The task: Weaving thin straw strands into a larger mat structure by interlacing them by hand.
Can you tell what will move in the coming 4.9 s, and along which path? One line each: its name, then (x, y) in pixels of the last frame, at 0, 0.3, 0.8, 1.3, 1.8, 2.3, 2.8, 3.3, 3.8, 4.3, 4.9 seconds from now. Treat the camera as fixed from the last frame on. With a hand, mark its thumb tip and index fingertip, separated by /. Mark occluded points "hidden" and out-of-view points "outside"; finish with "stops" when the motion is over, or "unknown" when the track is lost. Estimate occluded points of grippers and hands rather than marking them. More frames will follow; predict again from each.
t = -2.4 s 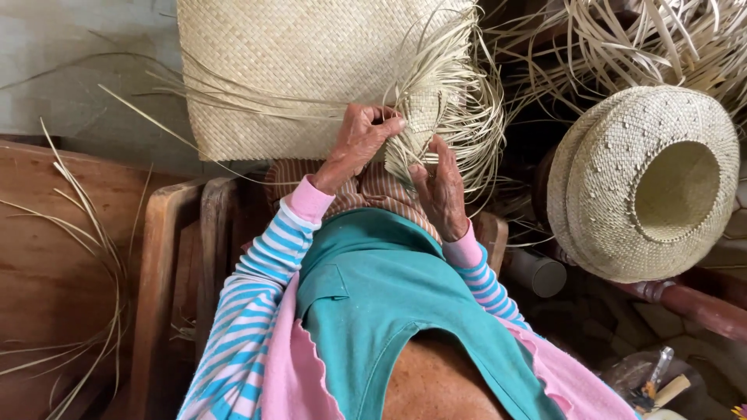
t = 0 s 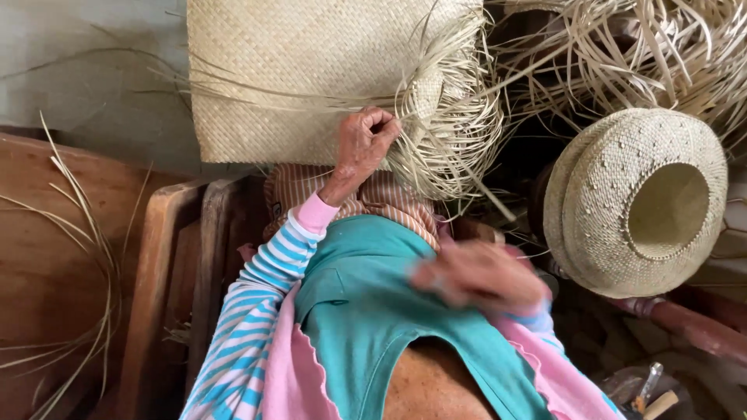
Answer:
left hand: (396, 123)/(391, 135) (405, 133)/(404, 139) (403, 141)/(407, 142) (403, 140)/(405, 139) (396, 128)/(388, 121) (409, 139)/(404, 137) (404, 139)/(403, 137) (404, 138)/(407, 132) (406, 138)/(410, 140) (408, 146)/(412, 147) (410, 145)/(415, 142)
right hand: (472, 259)/(449, 272) (431, 151)/(438, 135) (411, 138)/(410, 140) (419, 128)/(413, 133) (416, 128)/(410, 132) (515, 135)/(504, 112) (416, 133)/(418, 129) (419, 146)/(422, 147) (422, 157)/(420, 150) (414, 128)/(425, 129) (422, 136)/(419, 131)

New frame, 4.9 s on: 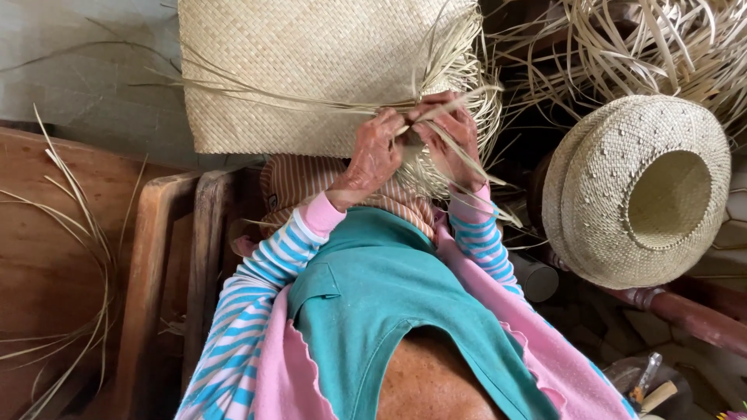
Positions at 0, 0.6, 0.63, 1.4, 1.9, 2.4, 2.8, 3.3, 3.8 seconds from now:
small woven straw piece with loose strands: (439, 103) (436, 100) (436, 100) (437, 100) (430, 106) (429, 111) (436, 143) (435, 116) (432, 117)
left hand: (405, 133)/(410, 130) (415, 128)/(412, 129) (413, 127)/(411, 129) (413, 130)/(417, 126) (406, 114)/(409, 119) (409, 120)/(383, 141) (413, 128)/(388, 149) (406, 126)/(390, 144) (404, 130)/(405, 139)
right hand: (416, 122)/(413, 117) (413, 117)/(416, 118) (411, 116)/(415, 115) (412, 114)/(418, 112) (444, 180)/(444, 139) (531, 148)/(541, 132) (412, 86)/(379, 84) outside (480, 10)/(486, 44)

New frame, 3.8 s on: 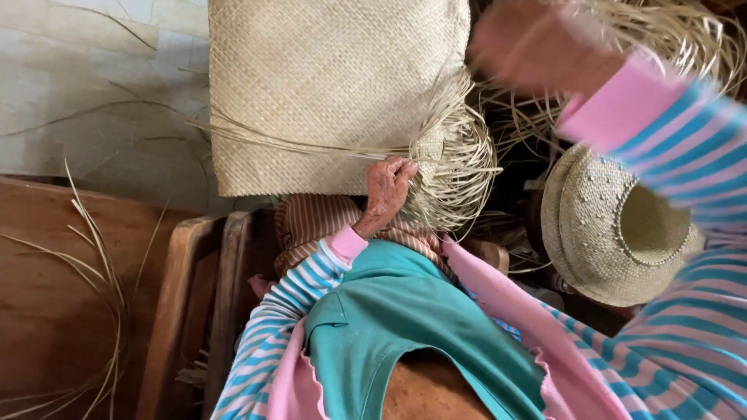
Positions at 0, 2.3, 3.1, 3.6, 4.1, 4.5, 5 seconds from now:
small woven straw piece with loose strands: (437, 152) (431, 152) (446, 156) (434, 161) (422, 158) (433, 157) (443, 154)
left hand: (413, 164)/(413, 173) (402, 162)/(381, 177) (415, 182)/(414, 187) (406, 172)/(405, 181) (394, 164)/(393, 172) (403, 168)/(403, 173) (405, 169)/(405, 171)
right hand: (483, 65)/(489, 90) (428, 190)/(429, 165) (429, 177)/(416, 174) (585, 118)/(562, 108) (599, 261)/(569, 254) (468, 179)/(501, 136) (511, 163)/(512, 146)

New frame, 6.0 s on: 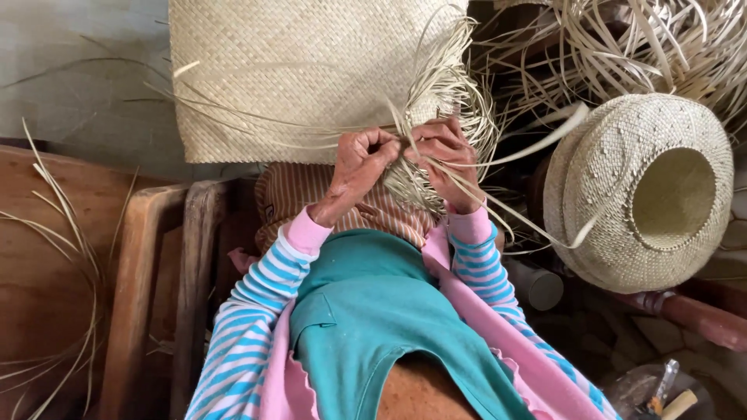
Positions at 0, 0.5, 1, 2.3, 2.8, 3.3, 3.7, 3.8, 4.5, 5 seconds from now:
left hand: (395, 148)/(399, 154) (387, 151)/(391, 140) (388, 147)/(384, 146) (393, 147)/(390, 137) (398, 148)/(405, 152) (400, 147)/(409, 150) (406, 152)/(412, 155) (403, 149)/(411, 154) (400, 148)/(413, 146) (410, 145)/(412, 146)
right hand: (410, 153)/(408, 154) (407, 138)/(393, 146) (396, 137)/(398, 141) (404, 144)/(403, 143) (409, 157)/(406, 158) (408, 152)/(411, 152) (405, 137)/(415, 139) (406, 141)/(416, 146) (412, 138)/(419, 140) (410, 145)/(420, 145)

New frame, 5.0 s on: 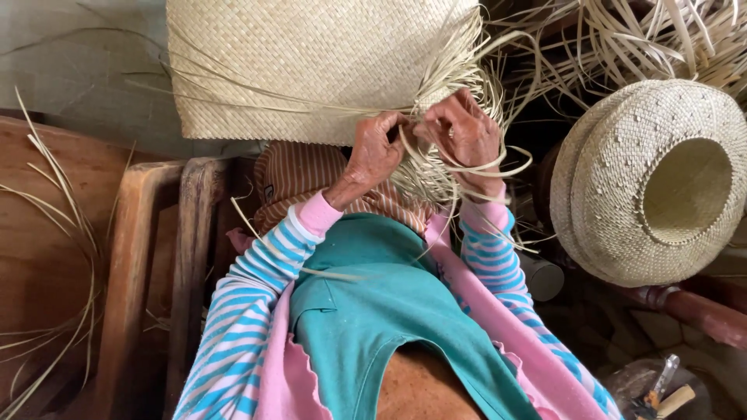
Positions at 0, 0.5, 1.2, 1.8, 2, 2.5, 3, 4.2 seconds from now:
small woven straw piece with loose strands: (441, 112) (427, 119) (432, 118) (433, 120) (440, 121) (452, 123) (436, 126) (436, 132)
left hand: (416, 125)/(418, 127) (400, 123)/(387, 140) (398, 135)/(398, 132) (405, 121)/(399, 133) (410, 134)/(402, 136) (446, 210)/(435, 204) (398, 141)/(391, 151) (396, 155)/(403, 151)

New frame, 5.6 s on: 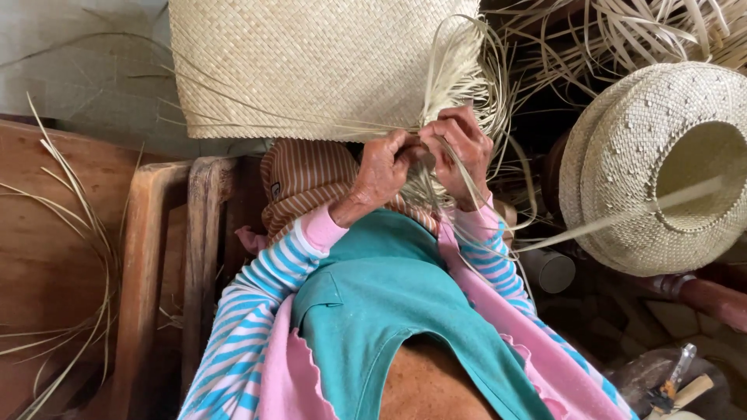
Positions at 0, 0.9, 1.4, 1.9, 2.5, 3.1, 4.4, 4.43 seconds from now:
small woven straw piece with loose strands: (446, 126) (447, 128) (444, 132) (442, 138) (434, 139) (445, 135) stops
left hand: (417, 148)/(426, 149) (413, 150)/(416, 150) (414, 148)/(415, 154) (423, 150)/(414, 158) (415, 144)/(405, 136) (438, 196)/(453, 191) (415, 162)/(419, 164) (413, 162)/(418, 165)
right hand: (424, 135)/(426, 137) (423, 133)/(426, 134) (450, 168)/(438, 160) (445, 159)/(440, 152) (442, 176)/(442, 173) (507, 159)/(494, 145) (423, 160)/(424, 160) (423, 162)/(423, 162)

